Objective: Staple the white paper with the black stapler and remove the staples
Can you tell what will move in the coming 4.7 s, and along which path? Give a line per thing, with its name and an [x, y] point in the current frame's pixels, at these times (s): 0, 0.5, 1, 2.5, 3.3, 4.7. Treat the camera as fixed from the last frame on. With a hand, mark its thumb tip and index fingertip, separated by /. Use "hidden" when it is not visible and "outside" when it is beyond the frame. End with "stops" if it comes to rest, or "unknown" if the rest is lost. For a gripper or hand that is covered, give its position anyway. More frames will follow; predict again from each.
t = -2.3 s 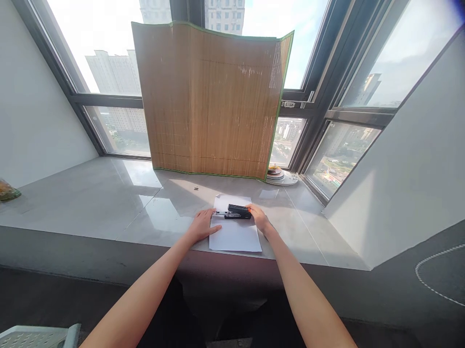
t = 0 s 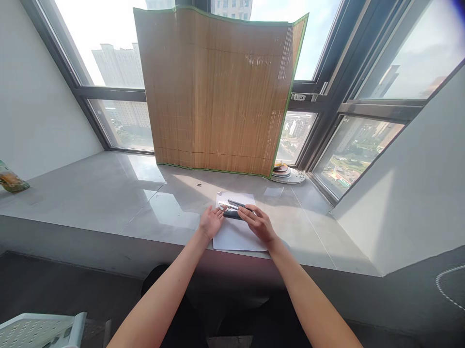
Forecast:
black stapler: [235, 210] [246, 204] [243, 211] stops
left hand: [213, 206]/[223, 202] [228, 208]/[230, 209] [239, 219]/[240, 223] [238, 218]/[231, 227] [239, 219]/[233, 227] [207, 196]/[208, 204]
right hand: [247, 215]/[235, 213] [250, 208]/[249, 204] [247, 215]/[245, 210] [272, 193]/[272, 193] [275, 207]/[276, 201] [275, 214]/[278, 208]

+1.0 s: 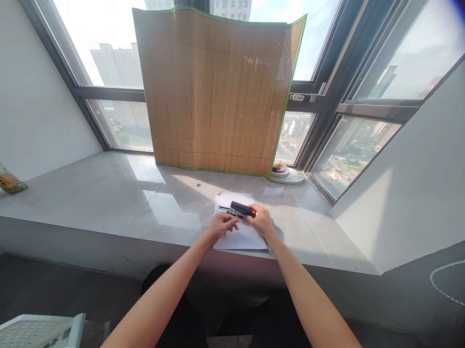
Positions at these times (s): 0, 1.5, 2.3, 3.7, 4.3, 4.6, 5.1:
small strip of staples: [198, 185] [198, 185] [198, 185] [198, 185] [199, 184] [201, 191] [221, 193]
left hand: [239, 218]/[240, 223] [238, 218]/[231, 226] [238, 218]/[233, 226] [207, 196]/[207, 204] [200, 190]/[201, 183] [198, 194]/[202, 195] [215, 202]/[220, 196]
right hand: [246, 215]/[244, 209] [271, 192]/[271, 192] [274, 207]/[275, 201] [274, 214]/[277, 207] stops

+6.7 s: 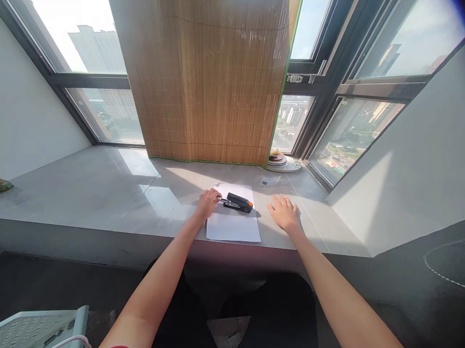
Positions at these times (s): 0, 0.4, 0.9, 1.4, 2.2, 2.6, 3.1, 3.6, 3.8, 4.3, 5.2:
black stapler: [238, 203] [238, 203] [238, 203] [236, 202] [238, 203] [237, 203] [238, 202] [242, 204] [262, 194] stops
white paper sheets: [233, 215] [233, 215] [233, 215] [233, 215] [233, 215] [233, 215] [233, 215] [234, 224] [234, 226] [232, 227] [230, 230]
left hand: [217, 199]/[221, 199] [218, 200]/[222, 199] [214, 196]/[212, 197] [216, 194]/[215, 197] [219, 195]/[221, 198] [214, 193]/[216, 198] [213, 193]/[215, 197] [226, 193]/[230, 191] [226, 195]/[232, 194] [230, 199]/[235, 201] [229, 200]/[236, 200]
right hand: [271, 204]/[273, 197] [271, 204]/[274, 198] [270, 204]/[270, 197] [238, 206]/[236, 200] [238, 207]/[237, 200] [239, 208]/[237, 201] [239, 208]/[237, 201] [243, 209]/[243, 202] [263, 198]/[264, 192] [268, 200]/[265, 194] [264, 199]/[259, 187]

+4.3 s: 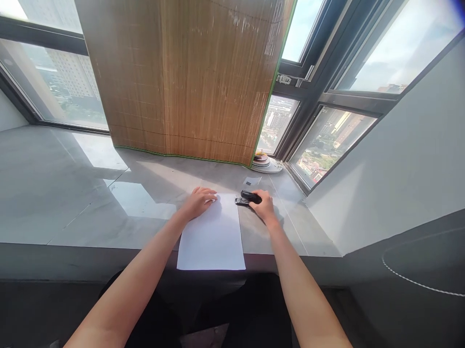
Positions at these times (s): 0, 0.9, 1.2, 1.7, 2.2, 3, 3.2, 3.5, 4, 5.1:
black stapler: [248, 199] [248, 199] [245, 197] [243, 198] [243, 198] [243, 198] [248, 195] [250, 196] [230, 201] [224, 206]
left hand: [212, 201]/[218, 203] [211, 202]/[219, 202] [214, 203]/[220, 204] [214, 203]/[220, 204] [214, 203]/[220, 204] [213, 203]/[219, 203] [214, 203]/[219, 203] [213, 202]/[219, 202] [205, 200]/[213, 190] [159, 192]/[151, 187]
right hand: [252, 202]/[250, 196] [249, 201]/[244, 189] [247, 200]/[238, 189] [245, 199]/[236, 190] [244, 199]/[236, 191] [250, 204]/[239, 190] [253, 202]/[248, 188] [254, 200]/[254, 194] [231, 206]/[233, 200] [251, 195]/[253, 200]

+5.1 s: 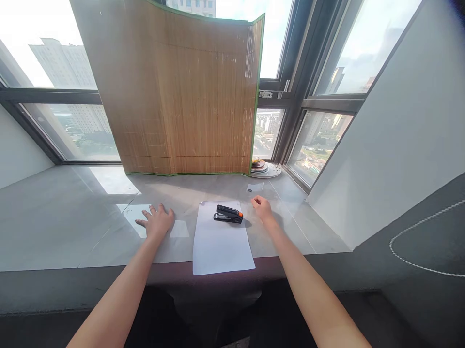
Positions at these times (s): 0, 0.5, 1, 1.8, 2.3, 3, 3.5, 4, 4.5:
black stapler: [228, 215] [228, 215] [260, 212] [261, 212] [261, 212] [261, 212] [261, 212] [201, 209] [178, 210]
white paper sheets: [222, 238] [220, 237] [254, 233] [256, 232] [256, 232] [256, 232] [256, 232] [190, 231] [164, 233]
left hand: [168, 209]/[161, 206] [169, 209]/[162, 208] [169, 209]/[162, 207] [169, 208]/[161, 207] [169, 208]/[162, 208] [169, 208]/[162, 208] [170, 209]/[162, 207] [134, 221]/[125, 216] [135, 221]/[128, 216]
right hand: [252, 201]/[254, 206] [233, 230]/[227, 209] [265, 224]/[259, 212] [292, 210]/[290, 205] [292, 210]/[290, 205] [281, 201]/[278, 195] [247, 200]/[244, 194] [192, 199]/[191, 191] [172, 198]/[172, 190]

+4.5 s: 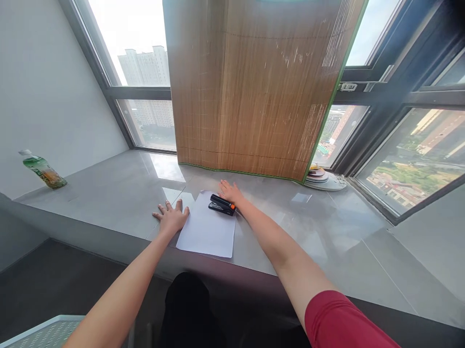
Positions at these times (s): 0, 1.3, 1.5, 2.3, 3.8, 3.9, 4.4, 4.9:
black stapler: [222, 205] [219, 202] [219, 202] [219, 202] [255, 213] [261, 214] [266, 215] [269, 213]
white paper sheets: [209, 224] [205, 220] [205, 220] [205, 220] [246, 232] [252, 233] [257, 235] [257, 235]
left hand: [186, 208]/[180, 201] [186, 205]/[178, 199] [186, 204]/[178, 199] [187, 205]/[178, 199] [257, 231]/[241, 211] [263, 232]/[248, 211] [267, 232]/[250, 211] [269, 233]/[248, 210]
right hand: [218, 192]/[218, 184] [350, 236]/[341, 226] [351, 236]/[343, 226] [353, 235]/[344, 227] [354, 236]/[343, 228] [354, 236]/[344, 228] [336, 230]/[326, 225] [272, 220]/[270, 214]

